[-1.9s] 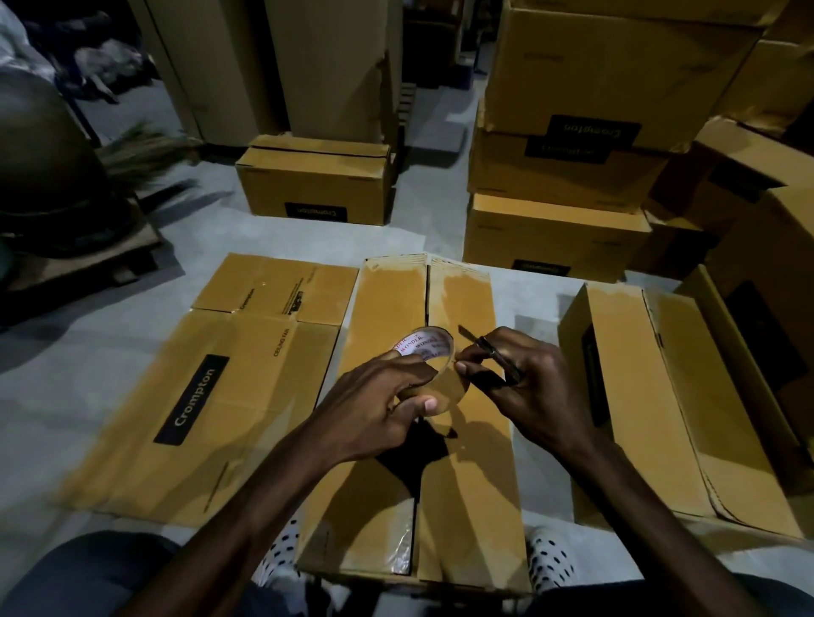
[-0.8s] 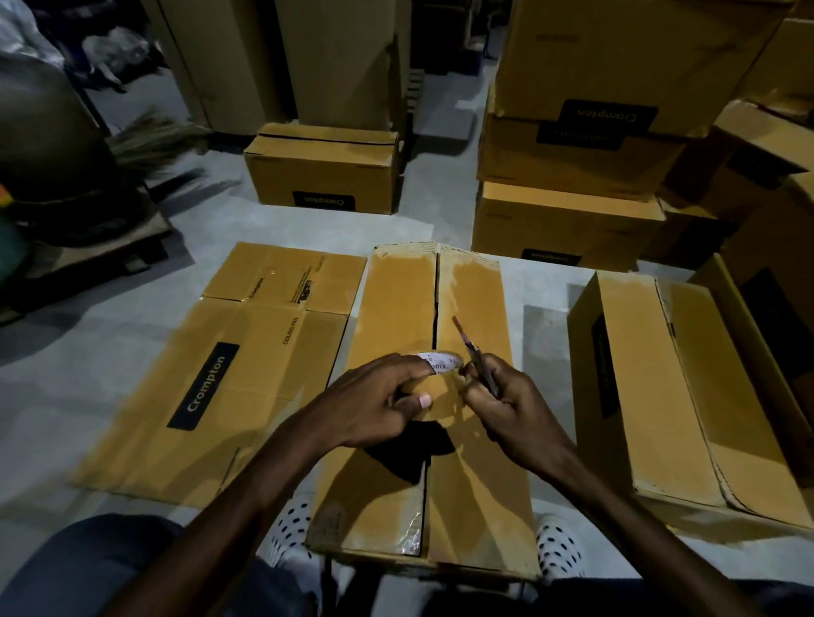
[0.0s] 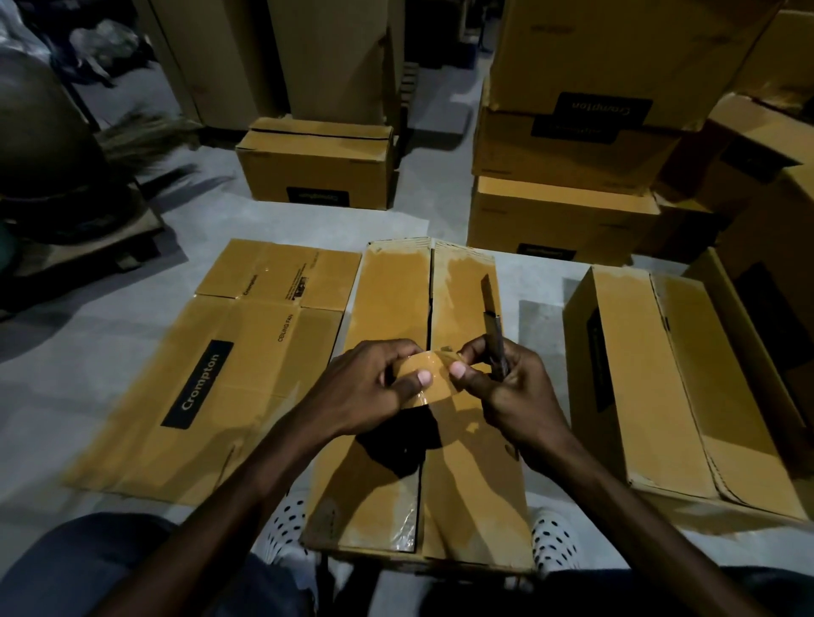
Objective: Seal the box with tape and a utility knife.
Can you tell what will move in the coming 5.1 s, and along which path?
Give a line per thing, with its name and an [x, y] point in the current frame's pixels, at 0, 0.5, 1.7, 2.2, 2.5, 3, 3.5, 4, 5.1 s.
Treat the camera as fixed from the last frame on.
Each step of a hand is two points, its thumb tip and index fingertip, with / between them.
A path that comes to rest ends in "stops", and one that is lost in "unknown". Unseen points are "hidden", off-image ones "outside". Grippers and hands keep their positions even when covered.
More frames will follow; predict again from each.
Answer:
roll of brown packing tape: [417, 379] [404, 380] [424, 260] [425, 256] [430, 255] [436, 277] [434, 279] [438, 284] [439, 362]
utility knife: [497, 356] [505, 355] [451, 190] [442, 201] [442, 221] [448, 220] [445, 222] [446, 246] [449, 282]
left hand: [428, 369]/[431, 366] [448, 367]/[412, 376] [437, 244]/[443, 257] [434, 236]/[440, 245] [438, 236]/[444, 240] [446, 259]/[451, 264] [445, 259]/[449, 269] [447, 263]/[453, 272] [457, 329]/[456, 342]
right hand: [451, 365]/[461, 369] [463, 351]/[468, 354] [436, 218]/[444, 199] [428, 231]/[433, 208] [433, 237]/[436, 224] [441, 241]/[442, 226] [433, 234]/[439, 241] [432, 253]/[437, 255] [430, 291]/[450, 286]

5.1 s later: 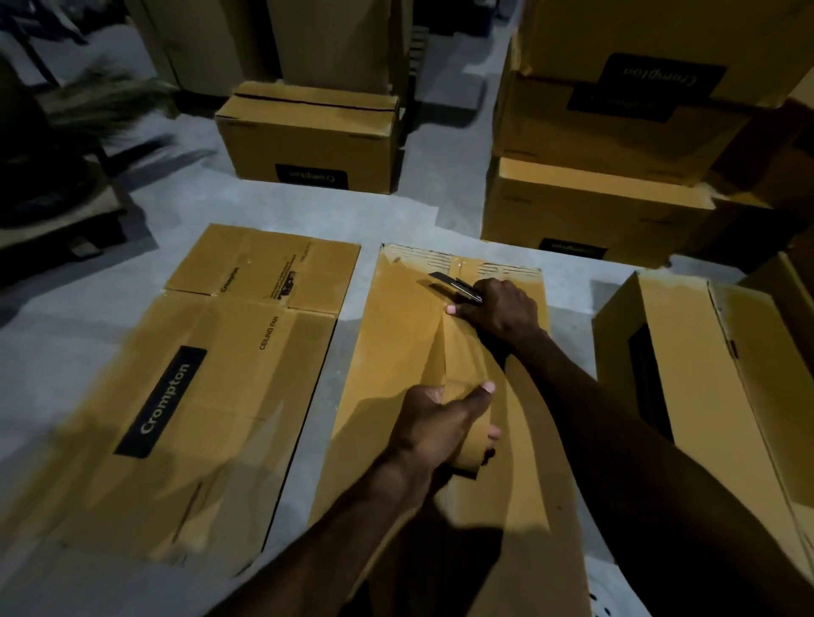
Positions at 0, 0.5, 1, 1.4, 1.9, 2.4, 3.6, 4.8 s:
roll of brown packing tape: [467, 427] [466, 445] [452, 553] [460, 556] outside outside outside outside
utility knife: [471, 294] [481, 356] [483, 362] [494, 428] [490, 438] [485, 511] [503, 471] outside
left hand: [495, 380]/[492, 397] [498, 394]/[493, 410] [490, 497]/[483, 514] [498, 497]/[492, 510] outside outside outside outside
right hand: [447, 305]/[472, 298] [448, 368]/[482, 366] [448, 367]/[478, 356] [448, 437]/[493, 420] [457, 440]/[494, 443] [429, 522]/[482, 498] [455, 474]/[507, 463] outside

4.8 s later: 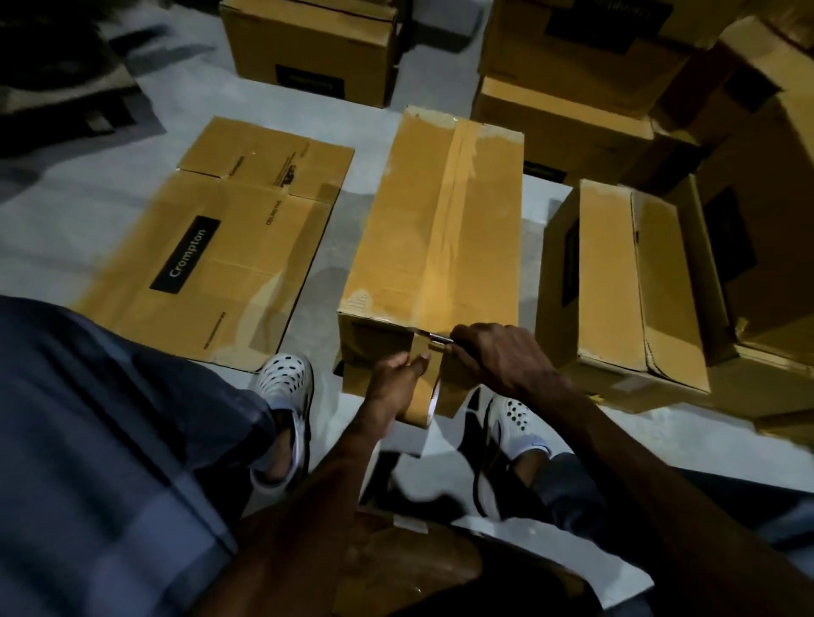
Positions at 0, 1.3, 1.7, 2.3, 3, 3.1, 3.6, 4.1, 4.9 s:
roll of brown packing tape: [420, 388] [416, 407] [384, 419] [400, 338] [390, 350] [388, 351] [335, 339] [311, 333] [310, 323]
utility knife: [452, 342] [464, 361] [457, 353] [472, 320] [499, 336] [504, 342] [533, 350] [550, 365] [552, 387]
left hand: [427, 351]/[417, 353] [416, 370]/[416, 374] [397, 385]/[389, 390] [418, 352]/[423, 341] [437, 365]/[404, 326] [435, 357]/[407, 329] [375, 340]/[343, 347] [349, 330]/[300, 326] [350, 329]/[305, 308]
right hand: [450, 343]/[455, 339] [462, 364]/[469, 365] [441, 355]/[458, 350] [437, 311]/[451, 342] [446, 340]/[460, 344] [453, 342]/[464, 345] [483, 340]/[495, 338] [508, 350]/[520, 351] [514, 370]/[521, 371]

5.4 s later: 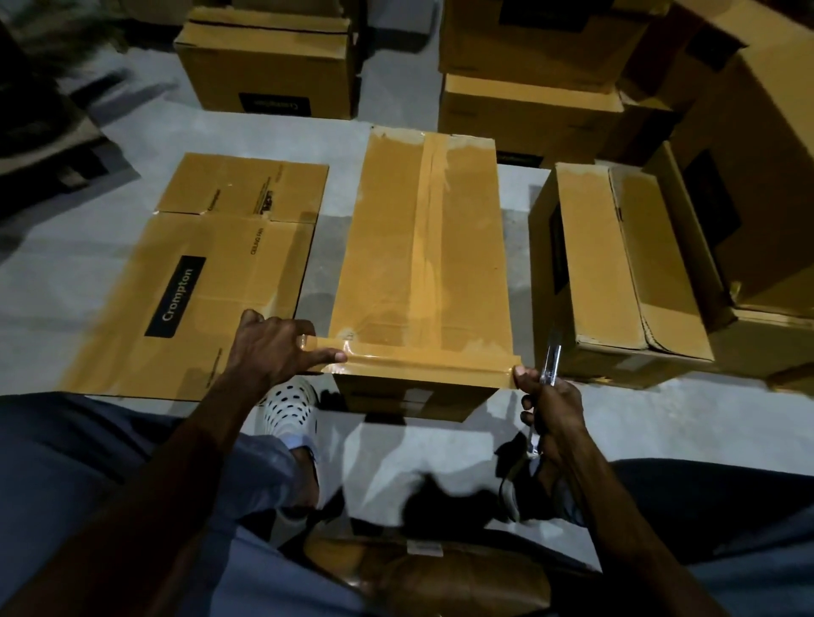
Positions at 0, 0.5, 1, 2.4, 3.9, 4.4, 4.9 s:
roll of brown packing tape: [310, 352] [292, 354] [292, 354] hidden [341, 360] [338, 365] [343, 367]
utility knife: [544, 389] [511, 365] [524, 363] [471, 342] [440, 333] [407, 369] [378, 401]
long brown cardboard box: [424, 266] [424, 266] [424, 266] [458, 257] [451, 259] stops
left hand: [349, 357]/[310, 341] [377, 369]/[376, 342] [417, 368]/[429, 344] [414, 353]/[396, 313] [376, 359]/[360, 335] [358, 343]/[353, 344] [360, 348]/[358, 349]
right hand: [513, 371]/[519, 375] [483, 376]/[489, 363] [496, 373]/[501, 356] [452, 359]/[464, 339] [420, 356]/[438, 334] [401, 367]/[392, 379] [365, 383]/[372, 419]

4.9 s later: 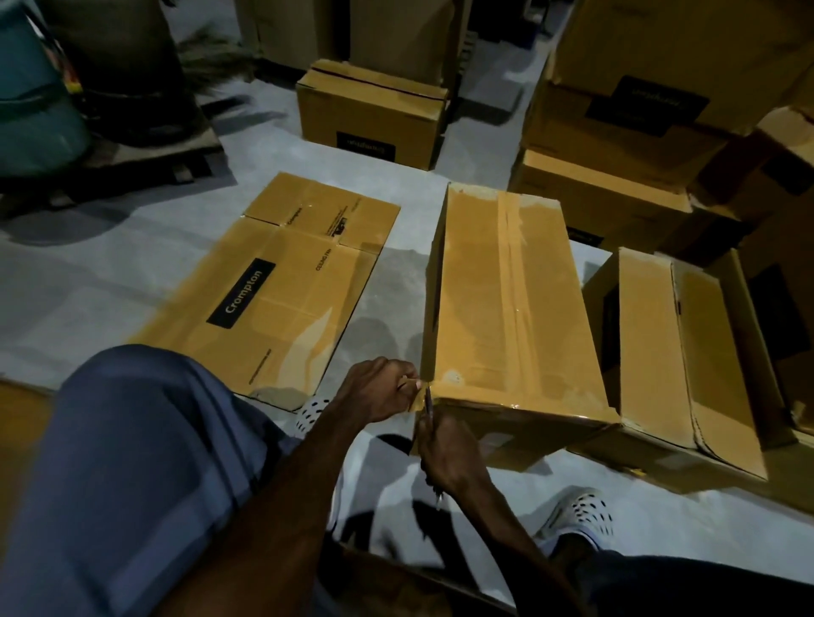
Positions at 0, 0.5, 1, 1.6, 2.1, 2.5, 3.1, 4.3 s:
roll of brown packing tape: [402, 392] [378, 375] [388, 385] [406, 315] [378, 339] [355, 399] [482, 293] [506, 262]
utility knife: [431, 433] [428, 451] [452, 391] [621, 351] [600, 386] [607, 471] [564, 285] [600, 238]
long brown cardboard box: [515, 314] [515, 314] [515, 314] [507, 318] [478, 358] [468, 407] [462, 403] [462, 403]
left hand: [419, 378]/[415, 378] [381, 358]/[376, 369] [392, 366]/[385, 380] [447, 306]/[413, 293] [440, 353]/[388, 315] [424, 430]/[389, 385] [494, 279]/[492, 269] [543, 258]/[501, 282]
right hand: [421, 412]/[423, 448] [417, 444]/[423, 483] [423, 395]/[454, 383] [602, 329]/[597, 348] [582, 363]/[583, 396] [572, 462]/[579, 484] [544, 283]/[541, 299] [556, 251]/[566, 257]

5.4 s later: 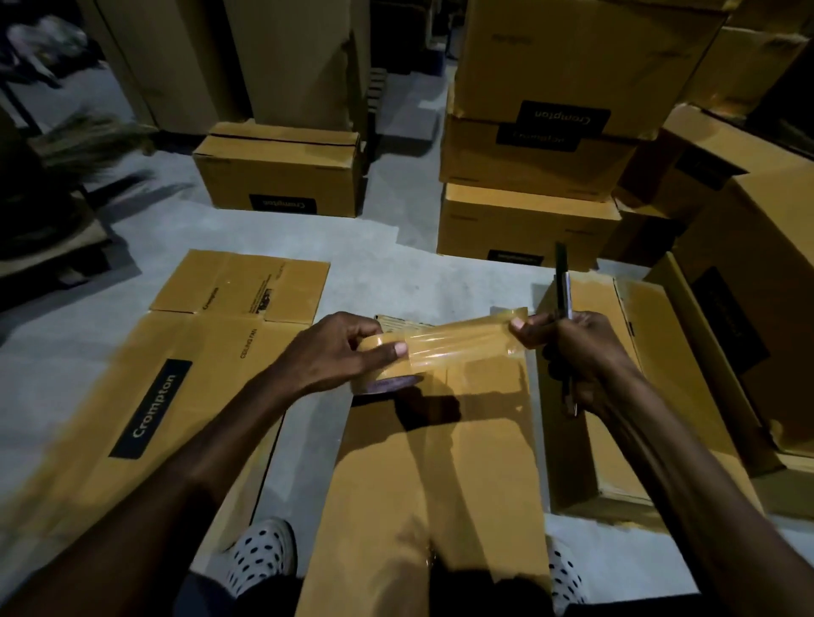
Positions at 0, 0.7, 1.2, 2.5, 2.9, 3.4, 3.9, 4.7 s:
roll of brown packing tape: [384, 364] [344, 350] [327, 313] [357, 320] [357, 328] [357, 328] [357, 328] [324, 346]
utility knife: [565, 328] [609, 330] [570, 329] [543, 350] [535, 335] [544, 350] [453, 311] [421, 315]
left hand: [409, 345]/[378, 367] [375, 322]/[337, 339] [382, 302]/[323, 304] [393, 309]/[351, 294] [425, 320]/[424, 321] [444, 323]/[442, 326] [393, 312]/[399, 309] [343, 323]/[346, 325]
right hand: [513, 323]/[518, 327] [556, 316]/[566, 321] [530, 315]/[538, 322] [519, 338]/[529, 360] [508, 342]/[508, 342] [518, 342]/[512, 343] [437, 321]/[440, 324] [406, 323]/[406, 321]

